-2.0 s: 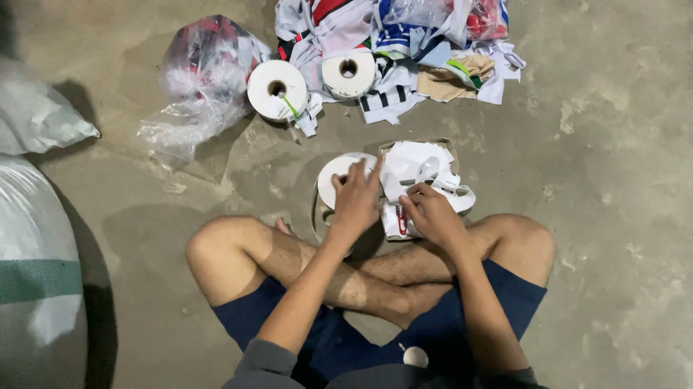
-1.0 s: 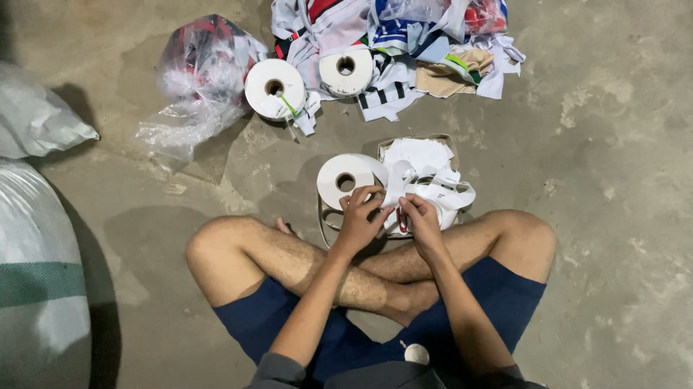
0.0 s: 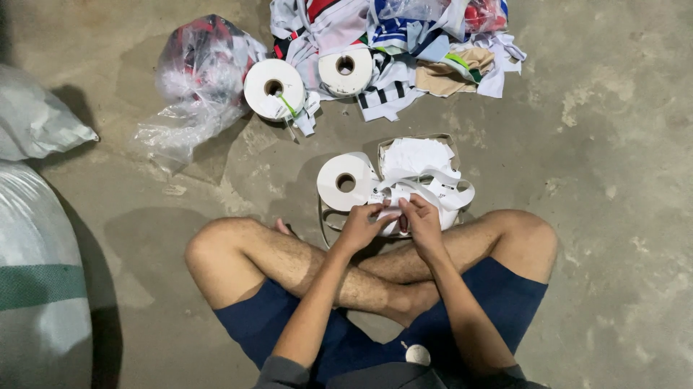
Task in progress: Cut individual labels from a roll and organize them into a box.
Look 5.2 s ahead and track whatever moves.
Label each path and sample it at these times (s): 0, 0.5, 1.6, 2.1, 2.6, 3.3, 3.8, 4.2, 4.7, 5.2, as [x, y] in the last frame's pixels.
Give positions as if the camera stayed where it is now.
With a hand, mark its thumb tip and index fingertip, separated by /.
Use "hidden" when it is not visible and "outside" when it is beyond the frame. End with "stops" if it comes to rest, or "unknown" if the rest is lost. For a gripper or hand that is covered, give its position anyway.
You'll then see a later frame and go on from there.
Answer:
white printed label strip: [395, 201] [400, 204] [404, 209] [408, 207] [401, 204] [405, 209] [400, 210] [397, 212] [398, 208] [404, 213]
left hand: [400, 217]/[393, 216] [399, 222]/[394, 215] [404, 228]/[394, 223] [401, 229]/[395, 216] [402, 230]/[392, 210] [400, 235]/[388, 238] [401, 230]/[397, 209] [403, 232]/[396, 212] [396, 227]/[394, 224] [389, 233]/[387, 236]
right hand: [403, 199]/[399, 199] [405, 202]/[403, 195] [422, 188]/[414, 182] [414, 192]/[405, 190] [404, 197]/[399, 193] [424, 187]/[421, 185] [413, 193]/[410, 190] [411, 192]/[408, 189] [403, 197]/[401, 191] [428, 184]/[423, 180]

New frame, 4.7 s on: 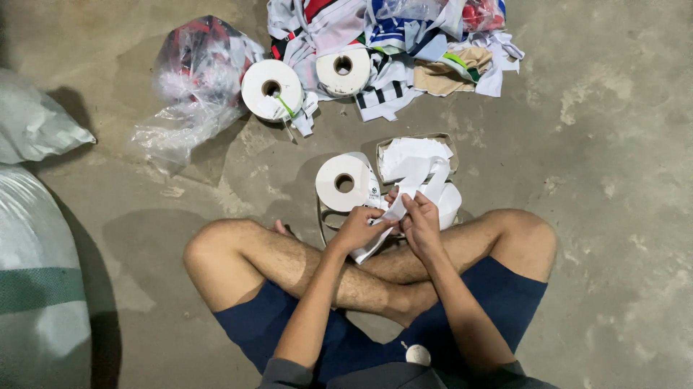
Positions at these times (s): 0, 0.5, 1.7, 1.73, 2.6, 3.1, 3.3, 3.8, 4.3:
left hand: [396, 225]/[394, 223] [390, 231]/[387, 234] [392, 227]/[387, 229] [394, 227]/[389, 223] [396, 225]/[387, 215] [393, 222]/[389, 202] [400, 228]/[391, 204] [392, 217]/[390, 221] [387, 225]/[380, 217]
right hand: [403, 196]/[401, 190] [427, 182]/[422, 178] [424, 186]/[419, 180] [423, 187]/[418, 181] [422, 187]/[418, 181] [420, 188]/[415, 182] [401, 200]/[398, 193] [417, 188]/[415, 184] [457, 174]/[452, 170]

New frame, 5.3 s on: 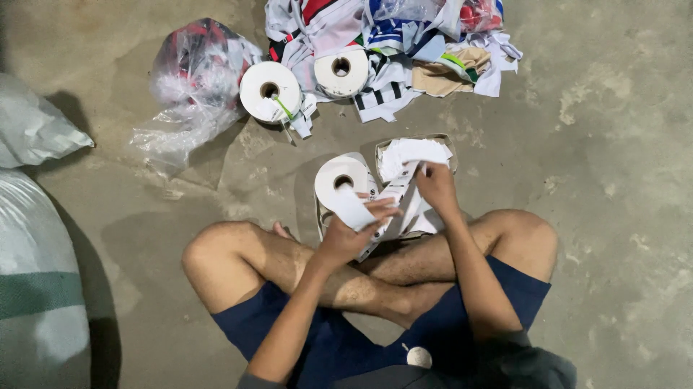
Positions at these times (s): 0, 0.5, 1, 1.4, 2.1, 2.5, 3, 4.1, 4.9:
white printed label strip: [386, 199] [376, 173] [373, 200] [361, 205] [393, 196] [387, 201] [385, 201] [378, 195] [377, 194]
red thread snips: [401, 220] [401, 220] [401, 220] [401, 220] [401, 220] [401, 220] [401, 220] [411, 189] hidden
left hand: [387, 220]/[396, 212] [375, 196]/[386, 186] [372, 189]/[383, 178] [360, 175]/[362, 165] [383, 207]/[387, 183] [389, 198]/[391, 192] [390, 198]/[389, 189] [379, 200]/[379, 197] [378, 212]/[380, 209]
right hand: [415, 167]/[416, 180] [395, 172]/[389, 205] [380, 207]/[383, 214] [376, 233]/[379, 229] [403, 193]/[402, 195] [396, 199]/[397, 201] [392, 200]/[396, 198] [412, 202]/[413, 198] [404, 209]/[419, 189]

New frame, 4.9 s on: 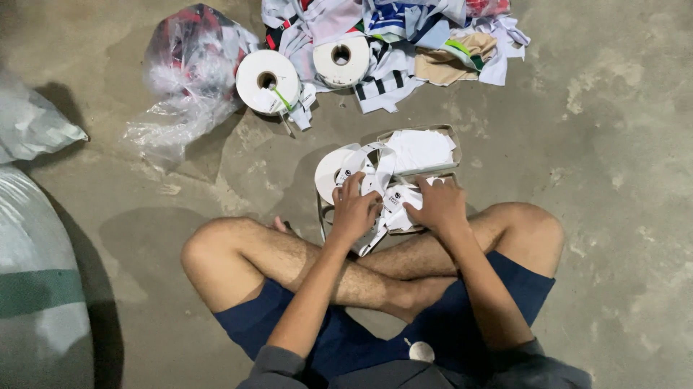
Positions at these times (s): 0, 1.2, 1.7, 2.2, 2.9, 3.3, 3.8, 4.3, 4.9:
roll of white labels: [339, 175] [339, 175] [341, 181] [322, 189] stops
white printed label strip: [377, 188] [379, 190] [378, 194] [371, 209] [363, 207] [365, 210] [375, 210] [366, 223] [365, 215]
open cardboard box of labels: [420, 176] [419, 179] [419, 180] [428, 171] [433, 166] stops
red thread snips: hidden hidden hidden hidden hidden [383, 206] [389, 205] [395, 188] [381, 223]
left hand: [377, 207]/[379, 204] [375, 204]/[372, 203] [370, 205]/[370, 204] [346, 210]/[349, 210] [355, 191]/[352, 192] [357, 182]/[357, 181] [375, 210]/[374, 207] [369, 243]/[370, 242] [356, 180]/[355, 177]
right hand: [404, 203]/[420, 182] [413, 198]/[423, 182] [409, 188]/[412, 174] [422, 169]/[420, 162] [385, 209]/[378, 197] [387, 210]/[386, 196] [411, 212]/[405, 203] [390, 181]/[398, 182] [381, 214]/[382, 225]

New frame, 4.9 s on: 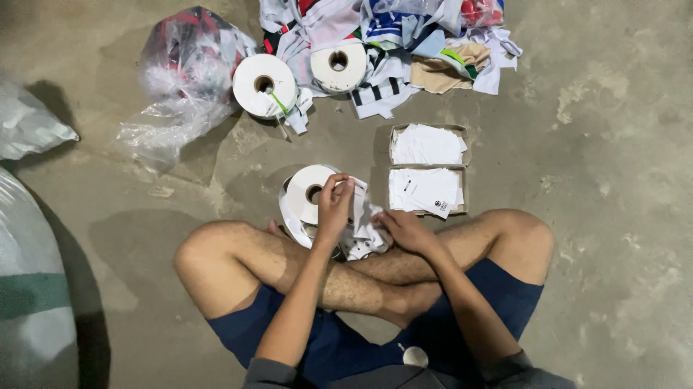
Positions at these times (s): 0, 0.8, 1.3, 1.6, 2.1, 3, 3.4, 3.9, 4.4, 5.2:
white printed label strip: [361, 215] [361, 204] [378, 201] [382, 202] [382, 204] [382, 205] [379, 204] [366, 201] [368, 198] [376, 198]
red thread snips: [379, 220] [384, 209] [420, 204] [421, 205] [422, 205] [422, 206] [419, 200] [399, 204] [400, 207] [406, 204]
left hand: [351, 181]/[351, 178] [356, 181]/[355, 180] [385, 194]/[382, 192] [385, 197]/[386, 193] [383, 197]/[387, 195] [386, 198]/[387, 196] [380, 191]/[381, 191] [356, 182]/[359, 181] [357, 182]/[361, 181] [372, 188]/[373, 185]
right hand: [376, 215]/[377, 226] [373, 199]/[367, 216] [390, 205]/[393, 198] [392, 204]/[394, 200] [393, 203]/[395, 198] [394, 203]/[395, 202] [401, 198]/[399, 192] [392, 209]/[395, 182] [386, 210]/[397, 203] [390, 205]/[401, 201]

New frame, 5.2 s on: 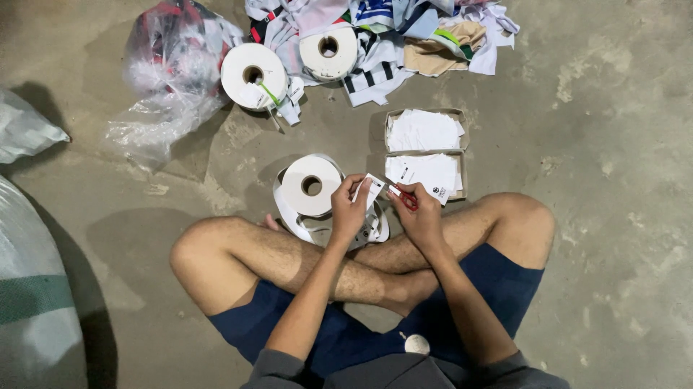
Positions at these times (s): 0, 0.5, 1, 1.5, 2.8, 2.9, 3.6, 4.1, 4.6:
white printed label strip: [372, 190] [373, 189] [377, 193] [376, 197] [366, 194] [367, 196] [370, 214] [370, 182] [369, 192]
red thread snips: [403, 196] [402, 197] [401, 195] [419, 183] [417, 174] [424, 176] [425, 182] [443, 178] [422, 185]
cut white label with logo: [437, 191] [437, 191] [437, 191] hidden hidden hidden [395, 211] [397, 196] [377, 184]
left hand: [368, 180]/[369, 177] [369, 180]/[370, 178] [377, 184]/[376, 181] [378, 186]/[378, 184] [366, 183]/[362, 179] [371, 184]/[369, 179] [391, 212]/[397, 213] [373, 192]/[370, 185] [374, 186]/[366, 174]
right hand: [387, 196]/[398, 192] [390, 195]/[398, 192] [387, 196]/[398, 191] [411, 182]/[418, 179] [412, 177]/[416, 185] [417, 171]/[414, 180] [391, 197]/[420, 196] [405, 186]/[432, 189] [388, 201]/[415, 199]

